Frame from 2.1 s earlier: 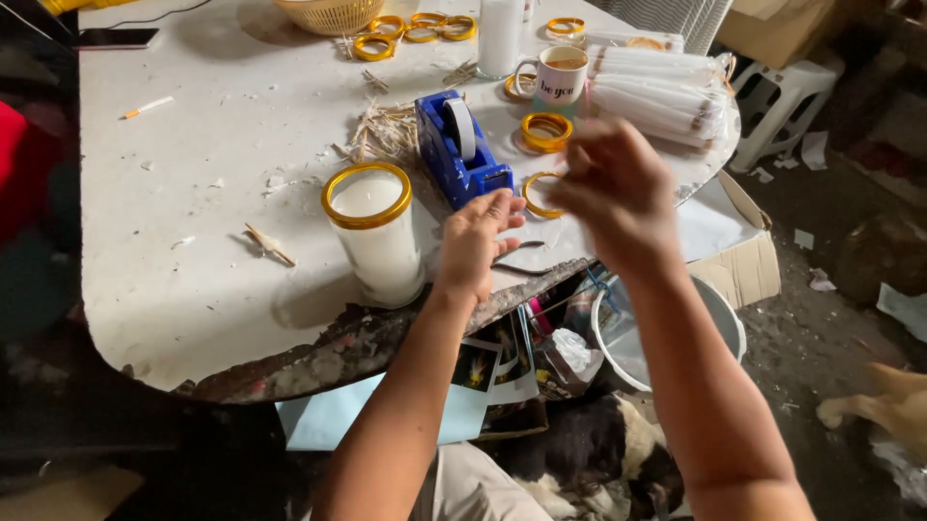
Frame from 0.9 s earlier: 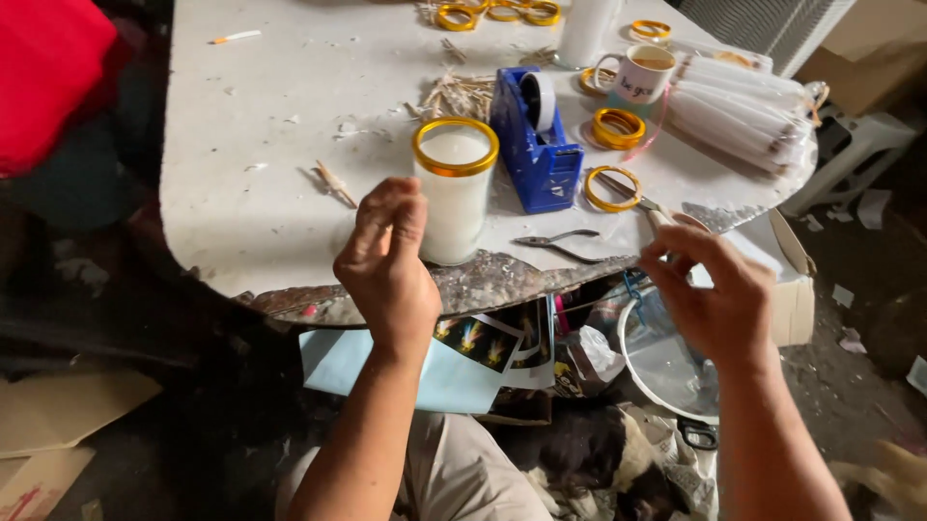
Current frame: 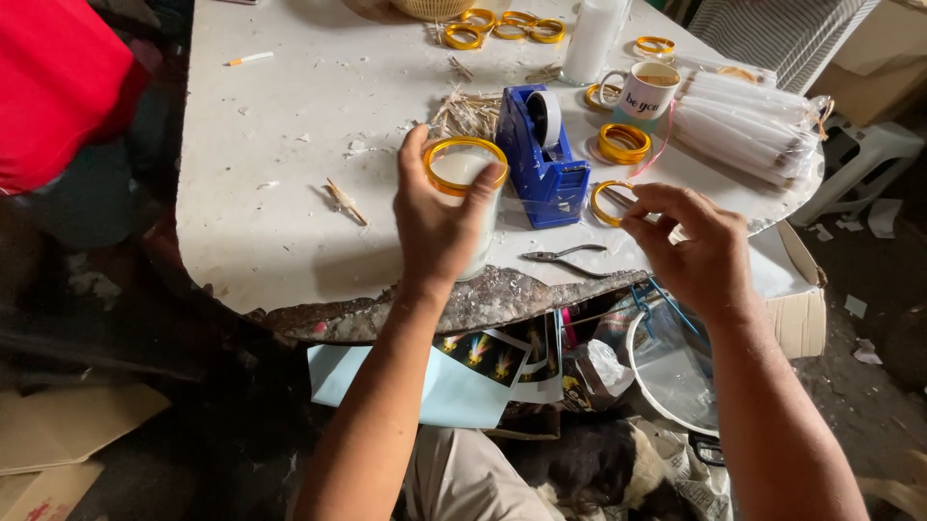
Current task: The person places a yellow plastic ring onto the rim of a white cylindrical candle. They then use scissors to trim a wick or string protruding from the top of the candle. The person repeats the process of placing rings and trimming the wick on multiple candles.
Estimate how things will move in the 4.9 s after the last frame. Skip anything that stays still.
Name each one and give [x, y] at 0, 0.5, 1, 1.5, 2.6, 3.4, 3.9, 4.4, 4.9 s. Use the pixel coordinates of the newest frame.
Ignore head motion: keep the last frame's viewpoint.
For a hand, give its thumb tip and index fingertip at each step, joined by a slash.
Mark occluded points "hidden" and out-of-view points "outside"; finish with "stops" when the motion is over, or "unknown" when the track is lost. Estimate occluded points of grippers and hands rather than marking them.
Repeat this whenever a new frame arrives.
white glass candle with yellow rim ring: [465, 207] [468, 200] [464, 207] [459, 218] [465, 225] [460, 231] [456, 236] stops
strip of clear tape: [558, 185] [550, 185] [543, 185] [535, 185] hidden hidden hidden hidden hidden
left hand: [479, 163]/[419, 128] [514, 175]/[436, 122] [510, 174]/[438, 126] [490, 199]/[450, 120] [487, 243]/[495, 146] [501, 241]/[486, 145] [489, 256]/[490, 144] [472, 254]/[427, 158] [459, 244]/[423, 150]
right hand: [629, 217]/[632, 203] [617, 242]/[622, 213] [615, 250]/[623, 218] [566, 166]/[573, 148] [547, 212]/[540, 197] [526, 239]/[521, 222] [495, 196]/[504, 154] [503, 172]/[492, 154] [503, 169]/[486, 163]

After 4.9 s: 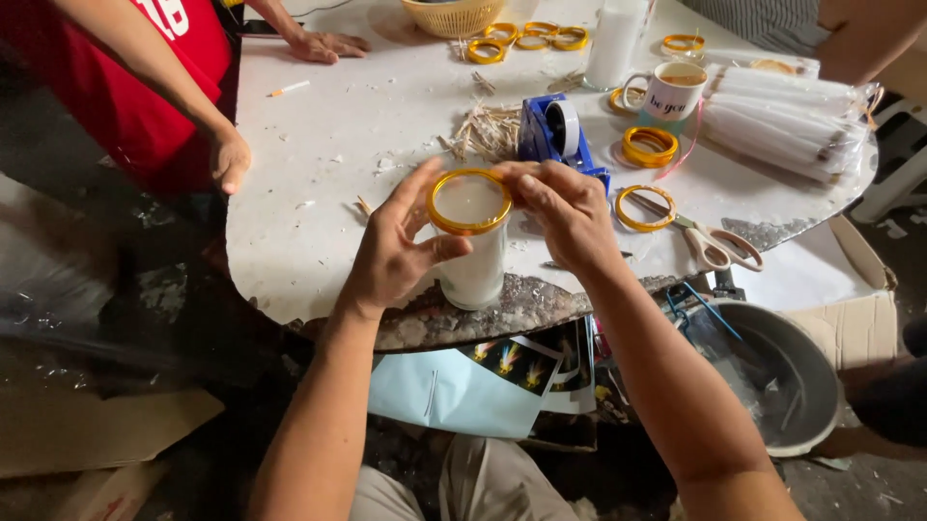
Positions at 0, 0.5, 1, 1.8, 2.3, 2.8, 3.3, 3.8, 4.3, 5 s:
white glass candle with yellow rim ring: [471, 240] [471, 233] [469, 223] [469, 223] [469, 223] [469, 223] [469, 223] [472, 224] [474, 219] [463, 236]
strip of clear tape: hidden hidden hidden hidden hidden [630, 333] [544, 271] [551, 252] hidden hidden
left hand: [474, 252]/[439, 164] [492, 247]/[445, 167] [493, 237]/[452, 194] [571, 309]/[544, 256] [582, 180]/[608, 207] [594, 198]/[605, 209] [413, 230]/[425, 227] [430, 160]/[425, 164] [520, 218]/[437, 178] [489, 263]/[439, 175]
right hand: [515, 178]/[499, 173] [499, 166]/[486, 157] [531, 209]/[527, 183] [600, 152]/[601, 136] [760, 393]/[824, 347] [668, 426]/[677, 400] [654, 302]/[666, 291] [616, 266]/[621, 252] [535, 389]/[547, 350] [505, 187]/[480, 164]

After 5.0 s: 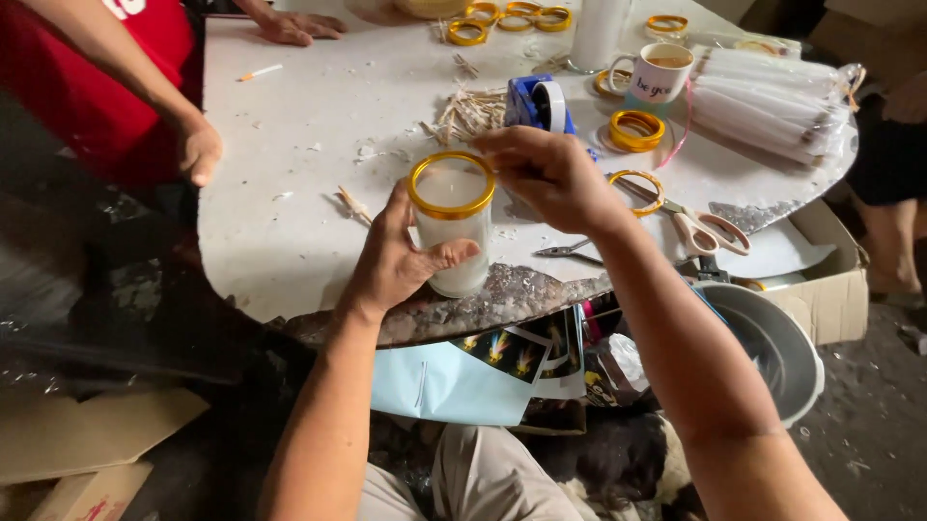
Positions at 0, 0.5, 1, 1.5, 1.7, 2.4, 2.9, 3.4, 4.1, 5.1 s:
left hand: [481, 252]/[428, 161] [500, 233]/[458, 190] [486, 239]/[443, 189] [495, 230]/[423, 146] [492, 229]/[426, 144] [458, 249]/[418, 136] [502, 228]/[443, 146] [496, 225]/[419, 136] [495, 244]/[409, 161] [493, 252]/[416, 197]
right hand: [496, 173]/[470, 149] [538, 297]/[532, 270] [501, 174]/[489, 151] [509, 253]/[497, 229] [536, 248]/[534, 266] [504, 173]/[500, 141] [495, 175]/[489, 143] [441, 213]/[469, 132] [460, 184]/[481, 121] [390, 79]/[423, 133]

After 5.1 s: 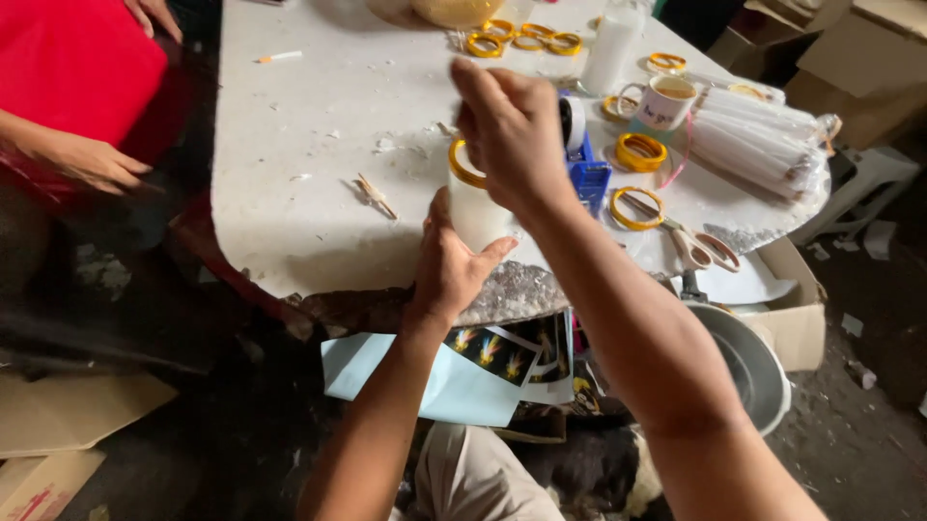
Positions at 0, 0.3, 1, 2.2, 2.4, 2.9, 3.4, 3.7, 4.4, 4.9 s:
white glass candle with yellow rim ring: [478, 207] [483, 198] [478, 197] [468, 188] stops
left hand: [513, 244]/[444, 185] [501, 249]/[445, 177] [495, 250]/[447, 180] [512, 260]/[491, 238] [519, 335]/[525, 339] [554, 320]/[577, 307] [466, 476]/[456, 408] [489, 278]/[463, 232] [468, 150]/[428, 114] [496, 225]/[439, 155]
right hand: [459, 64]/[481, 117] [600, 185]/[600, 243] [539, 216]/[540, 246] [540, 218]/[545, 246] [541, 220]/[544, 246] [529, 218]/[530, 244] [529, 216]/[530, 244] [531, 218]/[533, 245] [533, 216]/[534, 248] [517, 154]/[514, 133]

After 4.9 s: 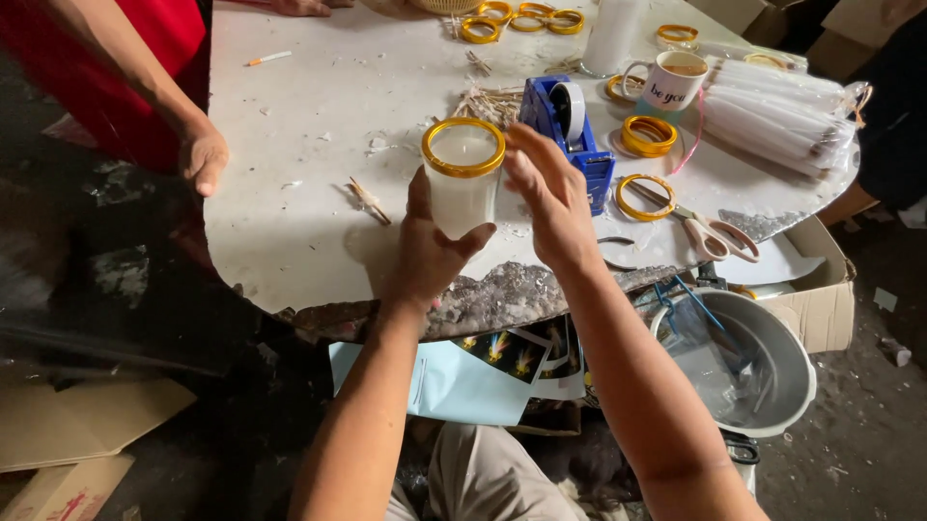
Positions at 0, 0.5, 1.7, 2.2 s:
left hand: [492, 230]/[429, 159] [490, 226]/[430, 159] [489, 236]/[436, 171] [498, 232]/[443, 184]
right hand: [506, 159]/[505, 133] [479, 153]/[486, 118] [500, 210]/[499, 241] [503, 209]/[499, 241]

